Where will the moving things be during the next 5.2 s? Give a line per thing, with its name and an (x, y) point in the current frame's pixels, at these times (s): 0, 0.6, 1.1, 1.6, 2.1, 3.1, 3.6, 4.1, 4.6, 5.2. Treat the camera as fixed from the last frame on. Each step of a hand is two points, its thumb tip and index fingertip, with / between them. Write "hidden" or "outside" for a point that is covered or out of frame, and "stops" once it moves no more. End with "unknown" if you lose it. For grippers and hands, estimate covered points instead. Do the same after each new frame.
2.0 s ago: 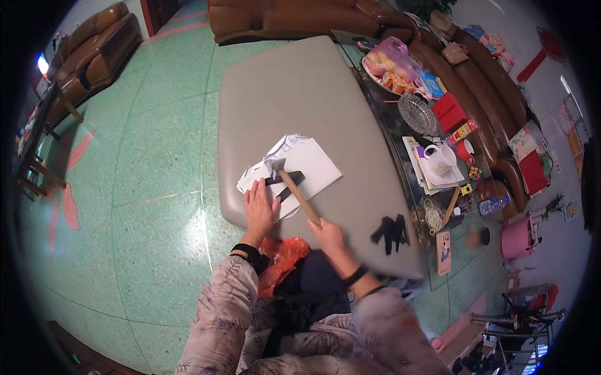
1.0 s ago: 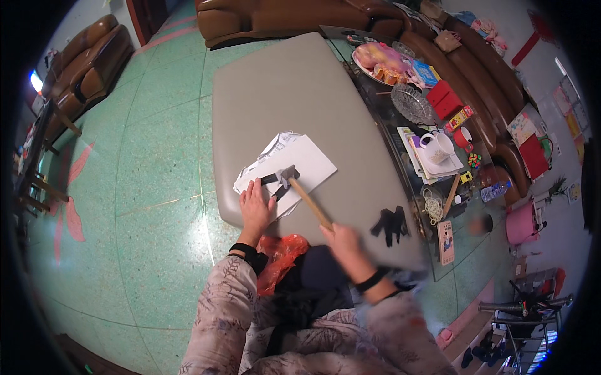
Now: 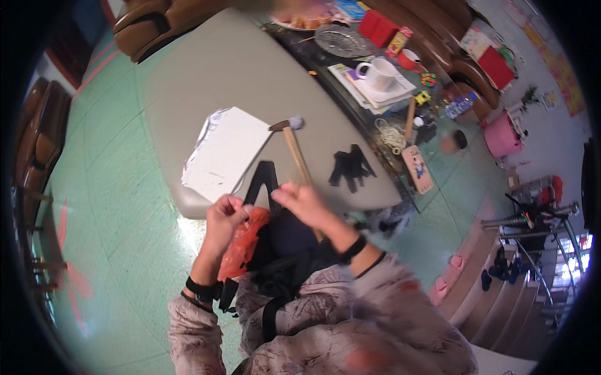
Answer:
black fabric strip: (263, 180) (277, 270) (282, 270) (287, 265) (281, 257) (287, 259) (291, 255) (295, 253) (285, 245) (290, 248)
thin wooden stick: hidden hidden (317, 239) (320, 248) (312, 256) (308, 249) (306, 246) (305, 243) (298, 240) (304, 242)
left hand: (248, 208)/(241, 208) (268, 255)/(268, 251) (275, 262)/(274, 258) (282, 254)/(279, 251) (275, 241)/(276, 235) (279, 242)/(281, 239) (286, 244)/(283, 238) (288, 238)/(285, 228) (288, 239)/(285, 234) (293, 239)/(289, 233)
right hand: (280, 192)/(287, 201) (315, 204)/(319, 195) (317, 258)/(319, 254) (306, 255)/(311, 244) (307, 258)/(313, 255) (304, 250)/(312, 251) (302, 245)/(307, 252) (302, 242)/(309, 245) (295, 241)/(301, 245) (303, 240)/(308, 246)

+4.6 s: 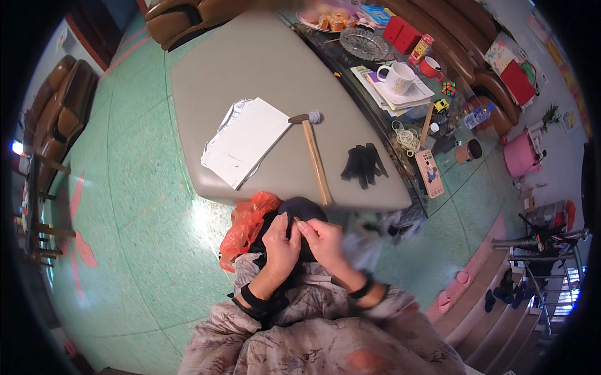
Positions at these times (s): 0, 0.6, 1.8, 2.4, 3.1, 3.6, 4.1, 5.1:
black fabric strip: (291, 228) (295, 231) (292, 237) (288, 230) (283, 238) (296, 241) (292, 228) (295, 245)
thin wooden stick: (304, 224) (310, 226) (305, 228) (299, 224) (319, 219) (321, 217) (317, 216) (316, 226)
left hand: (295, 222)/(292, 217) (300, 223)/(297, 217) (285, 214)/(288, 214) (291, 222)/(286, 220) (281, 212)/(283, 210) (292, 220)/(292, 221) (288, 217)/(289, 221) (295, 238)/(296, 225)
right hand: (301, 224)/(307, 230) (309, 224)/(314, 232) (303, 229)/(313, 235) (299, 222)/(303, 234) (310, 229)/(318, 229) (303, 224)/(306, 218) (304, 224)/(308, 215) (308, 227)/(310, 225)

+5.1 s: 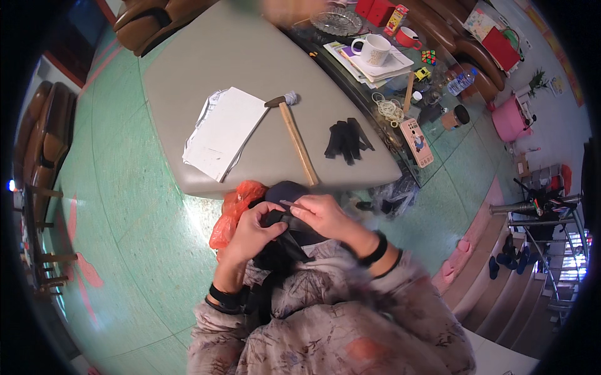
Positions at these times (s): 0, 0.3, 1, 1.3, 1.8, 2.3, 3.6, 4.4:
black fabric strip: (285, 231) (289, 226) (294, 227) (293, 234) (294, 233) (292, 230) (300, 252) (304, 241)
thin wooden stick: (303, 208) (303, 208) (305, 210) (299, 216) (313, 213) (325, 212) (340, 234) (331, 224)
left hand: (284, 223)/(283, 210) (281, 213)/(283, 208) (279, 208)/(284, 213) (280, 210)/(283, 212) (279, 210)/(281, 214) (277, 208)/(278, 210) (288, 240)/(289, 236) (293, 232)/(291, 229)
right hand: (294, 211)/(297, 208) (296, 213)/(297, 207) (303, 213)/(303, 208) (294, 217)/(295, 212) (312, 213)/(312, 209) (314, 214)/(313, 206) (318, 238)/(318, 235) (315, 230)/(321, 223)

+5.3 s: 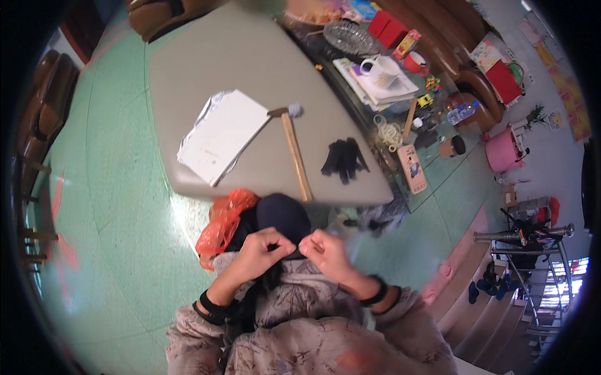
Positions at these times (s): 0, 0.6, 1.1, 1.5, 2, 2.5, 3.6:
black fabric strip: (295, 253) (290, 259) (291, 235) (292, 237) (292, 238) (296, 243) (293, 247)
thin wooden stick: (318, 245) (315, 245) (313, 225) (315, 225) (330, 227) (323, 236) (317, 234)
left hand: (289, 248)/(289, 247) (288, 242)/(280, 242) (283, 232)/(282, 222) (280, 229)/(281, 223) (277, 236)/(283, 228) (288, 238)/(286, 232) (283, 242)/(280, 237)
right hand: (300, 248)/(306, 246) (300, 248)/(305, 245) (295, 226)/(299, 222) (300, 218)/(300, 222) (306, 227)/(303, 224) (302, 231)/(301, 226) (300, 233)/(301, 229)

